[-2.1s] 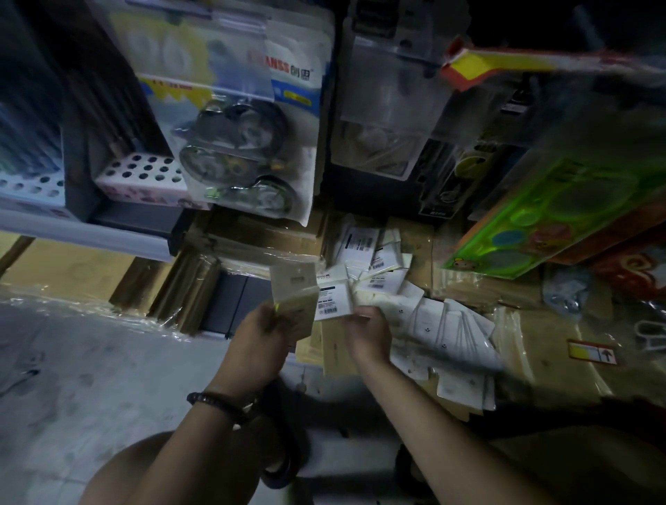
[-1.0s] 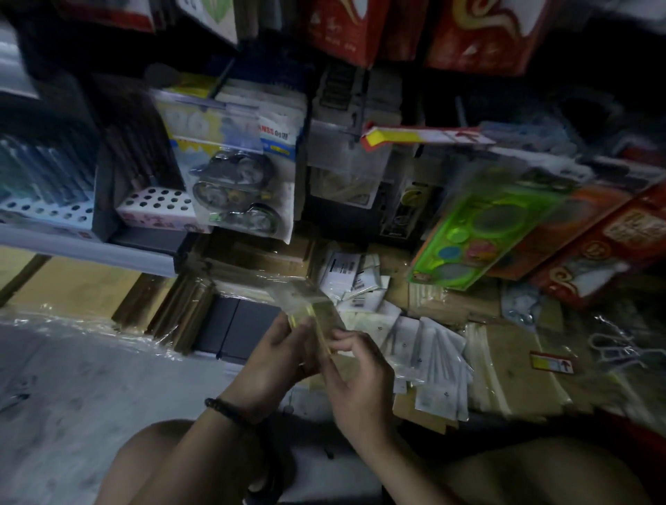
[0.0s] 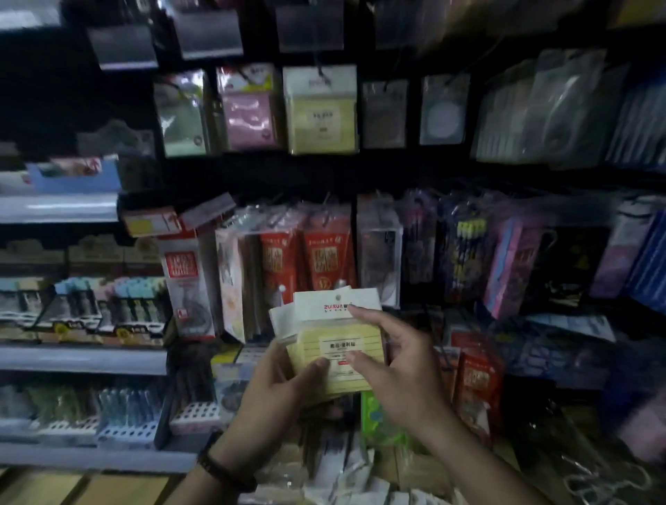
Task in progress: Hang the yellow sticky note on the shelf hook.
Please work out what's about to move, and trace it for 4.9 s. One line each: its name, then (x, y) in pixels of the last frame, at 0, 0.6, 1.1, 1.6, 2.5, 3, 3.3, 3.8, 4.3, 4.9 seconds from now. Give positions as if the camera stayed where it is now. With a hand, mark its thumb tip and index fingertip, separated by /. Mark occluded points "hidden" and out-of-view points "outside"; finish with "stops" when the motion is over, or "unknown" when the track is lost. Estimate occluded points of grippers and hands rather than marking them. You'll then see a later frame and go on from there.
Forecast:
yellow sticky note pack: (339, 342) (352, 164) (316, 92) (320, 90) (315, 90) (317, 102) (319, 107) (315, 52) hidden hidden
yellow sticky note pack: (285, 329) (265, 176) (235, 129) (245, 126) (242, 120) (243, 122) (256, 124) (312, 112) (315, 92) (319, 105)
left hand: (323, 362)/(319, 343) (276, 185)/(263, 157) (237, 139)/(222, 113) (245, 134)/(231, 108) (243, 129)/(229, 99) (243, 130)/(230, 104) (257, 129)/(245, 115) (303, 117)/(285, 92) (300, 112)/(292, 53) (304, 135)/(296, 78)
right hand: (348, 353)/(350, 309) (355, 168)/(354, 126) (328, 102)/(318, 56) (329, 98)/(318, 56) (323, 98)/(315, 57) (326, 105)/(322, 63) (333, 131)/(331, 78) (339, 108)/(337, 64) (344, 84)/(343, 46) (338, 129)/(337, 72)

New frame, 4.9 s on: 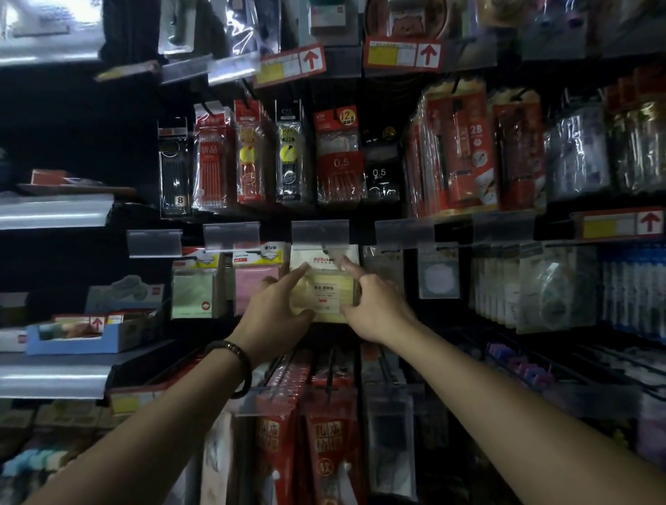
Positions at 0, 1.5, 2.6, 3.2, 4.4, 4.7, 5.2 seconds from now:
yellow sticky note pack: hidden outside outside outside (388, 440) (364, 334) (325, 282)
yellow sticky note pack: hidden hidden outside outside (320, 448) (272, 352) (241, 315)
left hand: (310, 311)/(304, 261) outside outside outside (337, 453)/(337, 423) (264, 359)/(265, 337) (232, 319)/(229, 300)
right hand: (342, 305)/(342, 255) outside outside outside (402, 434)/(402, 375) (385, 342)/(382, 294) (343, 292)/(339, 255)

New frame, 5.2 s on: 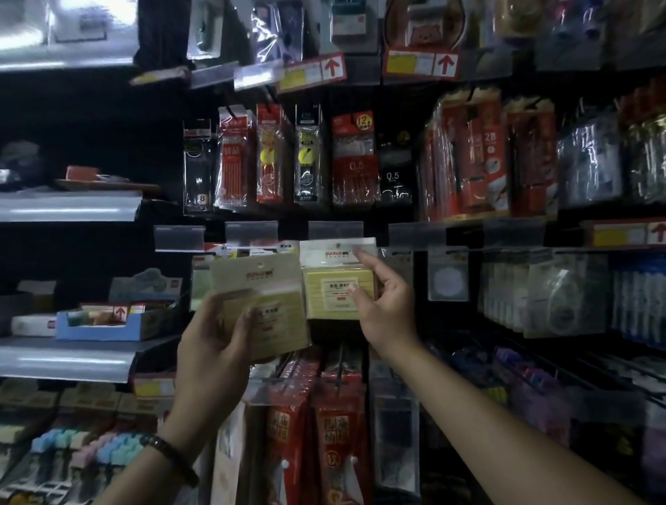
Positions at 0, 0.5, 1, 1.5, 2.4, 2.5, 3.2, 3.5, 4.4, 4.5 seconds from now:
yellow sticky note pack: (261, 307) (270, 313) (287, 305) (330, 289) (338, 281) stops
left hand: (252, 311)/(250, 293) (260, 316)/(261, 302) (278, 306)/(280, 295) (318, 292)/(310, 273) (319, 309)/(319, 270) (314, 318)/(310, 284) outside outside outside outside
right hand: (355, 290)/(352, 254) (354, 283)/(354, 250) (357, 295)/(358, 254) (352, 294)/(354, 259) (357, 301)/(360, 261) (366, 304)/(368, 273) outside outside outside outside

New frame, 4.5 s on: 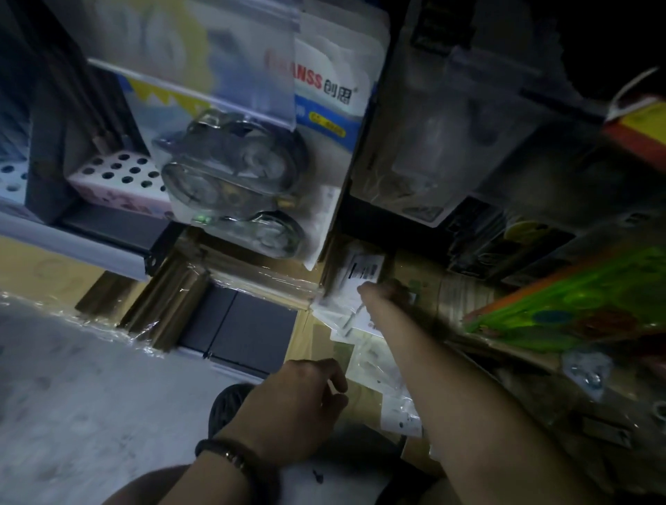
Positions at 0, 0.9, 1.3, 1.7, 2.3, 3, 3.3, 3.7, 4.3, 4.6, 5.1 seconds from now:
yellow sticky note pack: (359, 277) (409, 408) (439, 475) outside hidden hidden hidden hidden hidden hidden hidden
yellow sticky note pack: hidden (378, 406) (379, 406) outside hidden hidden hidden hidden hidden hidden hidden
left hand: (346, 389)/(348, 382) (360, 352)/(377, 377) (407, 473)/(405, 418) outside unknown
right hand: (357, 288)/(371, 291) (411, 418)/(415, 413) (467, 462)/(469, 449) outside unknown

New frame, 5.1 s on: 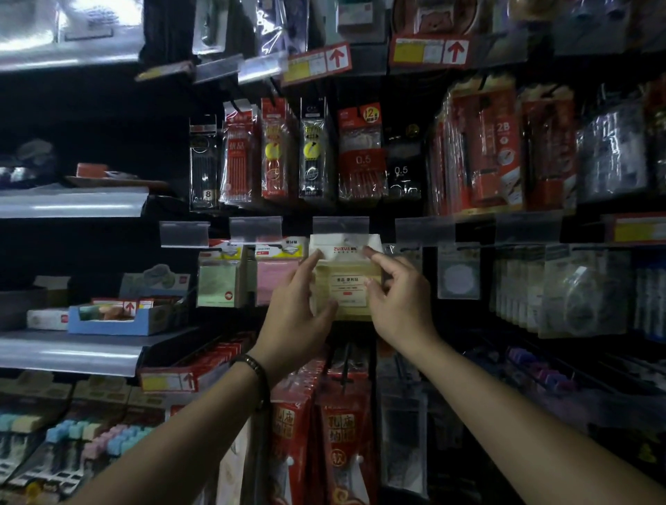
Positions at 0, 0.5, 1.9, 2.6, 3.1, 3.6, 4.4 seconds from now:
left hand: (333, 299)/(317, 249) (327, 311)/(318, 261) outside outside outside outside outside
right hand: (367, 278)/(366, 243) (368, 289)/(362, 248) outside outside outside outside outside

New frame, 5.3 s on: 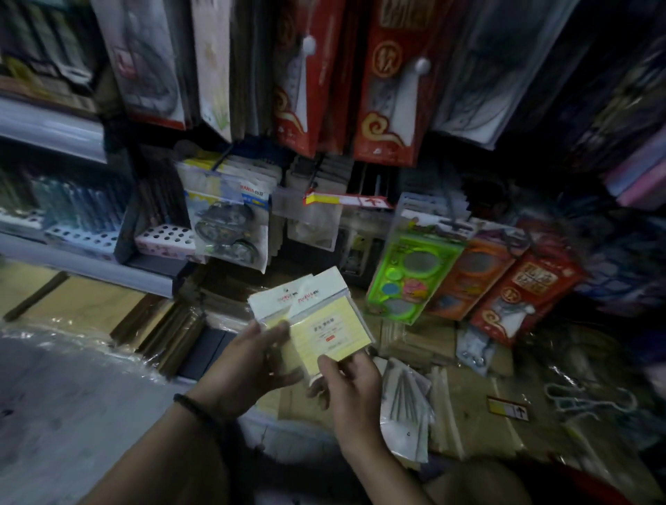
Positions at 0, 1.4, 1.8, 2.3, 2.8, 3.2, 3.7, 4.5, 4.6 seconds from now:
yellow sticky note pack: (329, 323) hidden hidden outside hidden hidden hidden hidden hidden

